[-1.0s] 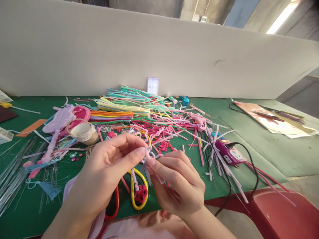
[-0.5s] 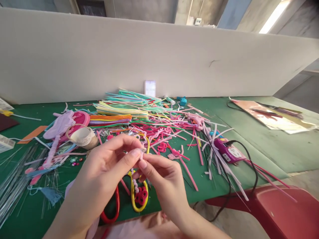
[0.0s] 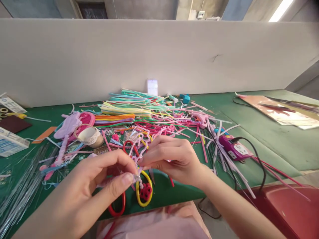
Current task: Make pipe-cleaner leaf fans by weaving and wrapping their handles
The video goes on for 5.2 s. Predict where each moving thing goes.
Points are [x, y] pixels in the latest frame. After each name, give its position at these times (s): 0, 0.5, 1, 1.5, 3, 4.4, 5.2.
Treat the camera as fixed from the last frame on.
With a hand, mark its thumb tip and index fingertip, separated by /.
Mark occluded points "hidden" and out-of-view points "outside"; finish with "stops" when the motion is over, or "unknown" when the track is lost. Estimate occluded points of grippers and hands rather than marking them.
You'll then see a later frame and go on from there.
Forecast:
wide lilac pipe-cleaner leaf fan: [69, 183] [58, 186] [68, 186] [63, 196] hidden [111, 204] [105, 202]
left hand: [131, 177]/[133, 179] [141, 160]/[137, 168] [135, 144]/[132, 144] [135, 148]/[132, 146] [154, 134]/[142, 135] [128, 120]/[128, 123] [121, 125]/[126, 131]
right hand: [144, 167]/[140, 172] [140, 145]/[145, 156] [140, 155]/[133, 157] [133, 151]/[135, 152] [143, 124]/[154, 125] [94, 110]/[120, 111] unknown

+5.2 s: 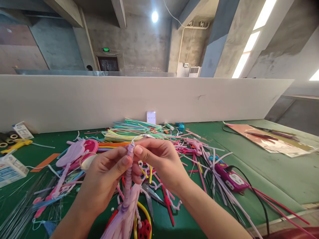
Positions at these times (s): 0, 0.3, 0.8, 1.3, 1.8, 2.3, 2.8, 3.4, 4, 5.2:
wide lilac pipe-cleaner leaf fan: [126, 211] [124, 211] [125, 212] [122, 215] [125, 213] [123, 214] [124, 213] [126, 212] [130, 212] [139, 197]
left hand: [135, 158]/[136, 161] [135, 157]/[136, 162] [137, 158]/[140, 167] [135, 162]/[136, 166] [138, 163]/[141, 167] [137, 166]/[138, 168] [138, 163]/[139, 164] [139, 162]/[138, 167] [142, 163]/[138, 169] [114, 183]/[112, 171]
right hand: [132, 148]/[130, 156] [130, 155]/[129, 156] [129, 156]/[132, 158] [134, 155]/[134, 160] [134, 155]/[138, 153] [137, 149]/[138, 149] [137, 149]/[134, 155] [133, 147]/[134, 163] [135, 146]/[133, 164] [147, 154]/[141, 154]

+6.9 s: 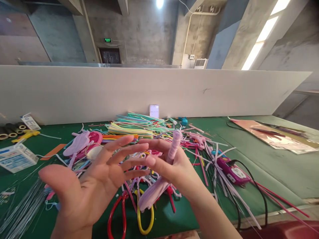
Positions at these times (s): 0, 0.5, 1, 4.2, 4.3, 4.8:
wide lilac pipe-cleaner leaf fan: [157, 189] [174, 184] [171, 156] [137, 147] stops
left hand: [40, 167]/[129, 139] [90, 153]/[110, 149] [116, 169]/[129, 180] unknown
right hand: [141, 159]/[137, 148] [155, 147]/[157, 149] [261, 112]/[203, 136] [145, 158]/[144, 158] [145, 154]/[142, 155] [138, 155]/[139, 161]

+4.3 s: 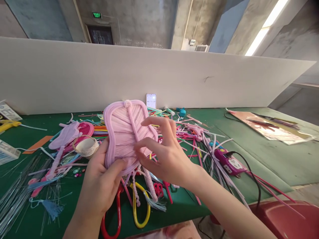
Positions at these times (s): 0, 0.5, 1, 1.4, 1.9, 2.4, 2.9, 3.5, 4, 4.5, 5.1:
wide lilac pipe-cleaner leaf fan: [130, 139] [132, 141] [146, 157] [132, 160] [108, 162] [112, 169] [121, 171] [136, 151] [120, 134] [138, 124] [123, 102]
pear-shaped lilac pipe-cleaner fan: [64, 138] [64, 138] [64, 138] [64, 138] [64, 138] [64, 138] [64, 138] [47, 127] [92, 109] [93, 112] [116, 128]
left hand: [131, 156]/[120, 129] [139, 159]/[127, 127] [138, 160]/[130, 140] [122, 157]/[119, 145] [94, 160]/[92, 146] [94, 162]/[92, 150] [110, 161]/[112, 152] [61, 148]/[51, 154] [78, 140]/[76, 142] [92, 136]/[90, 143] [114, 128]/[112, 128]
right hand: [140, 149]/[136, 150] [132, 151]/[132, 158] [188, 131]/[183, 132] [189, 178]/[188, 178] [153, 161]/[145, 158] [143, 154]/[141, 155] [118, 139]/[125, 144] [143, 123]/[144, 131] [118, 102]/[123, 111] [136, 96]/[143, 106] [120, 64]/[127, 79]

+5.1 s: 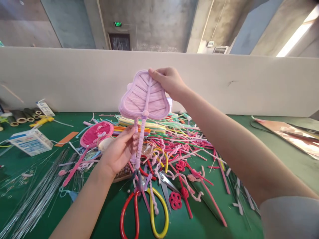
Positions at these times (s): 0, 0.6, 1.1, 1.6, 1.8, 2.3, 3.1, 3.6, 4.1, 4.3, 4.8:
wide lilac pipe-cleaner leaf fan: [146, 105] [150, 109] [155, 103] [98, 135] [74, 149] [108, 140] stops
pear-shaped lilac pipe-cleaner fan: [136, 129] [139, 130] [114, 99] [88, 71] [101, 97] [120, 92] [156, 106] [157, 105] [136, 113] [118, 95] [120, 89]
left hand: [137, 130]/[137, 131] [142, 130]/[142, 130] [120, 126]/[118, 125] [97, 124]/[93, 122] [110, 123]/[106, 123] [140, 120]/[128, 125] [168, 134]/[156, 138] [165, 128]/[161, 139] [151, 126]/[154, 132] [152, 126]/[146, 127] [152, 127]/[144, 128]
right hand: [148, 68]/[152, 83] [148, 77]/[151, 87] [152, 79]/[155, 88] unknown

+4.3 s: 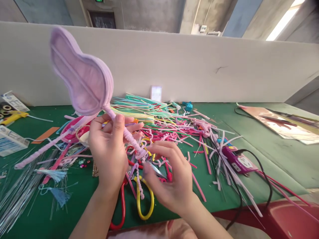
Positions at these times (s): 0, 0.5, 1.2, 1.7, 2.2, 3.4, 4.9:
wide lilac pipe-cleaner leaf fan: [70, 131] [70, 131] [70, 131] [70, 131] [70, 131] [70, 131] outside
pear-shaped lilac pipe-cleaner fan: [87, 81] [88, 74] [70, 76] [68, 77] [46, 73] [133, 86] [142, 107]
left hand: [125, 114]/[120, 116] [126, 116]/[118, 117] [104, 110]/[104, 115] [105, 111]/[104, 113] [89, 106]/[87, 110] [135, 152]/[135, 155] [17, 138]/[31, 141]
right hand: [149, 162]/[147, 150] [148, 158]/[141, 160] [145, 173]/[147, 175] [143, 183]/[133, 188] [145, 198]/[140, 208] [124, 110]/[122, 119] [128, 130]/[127, 130]

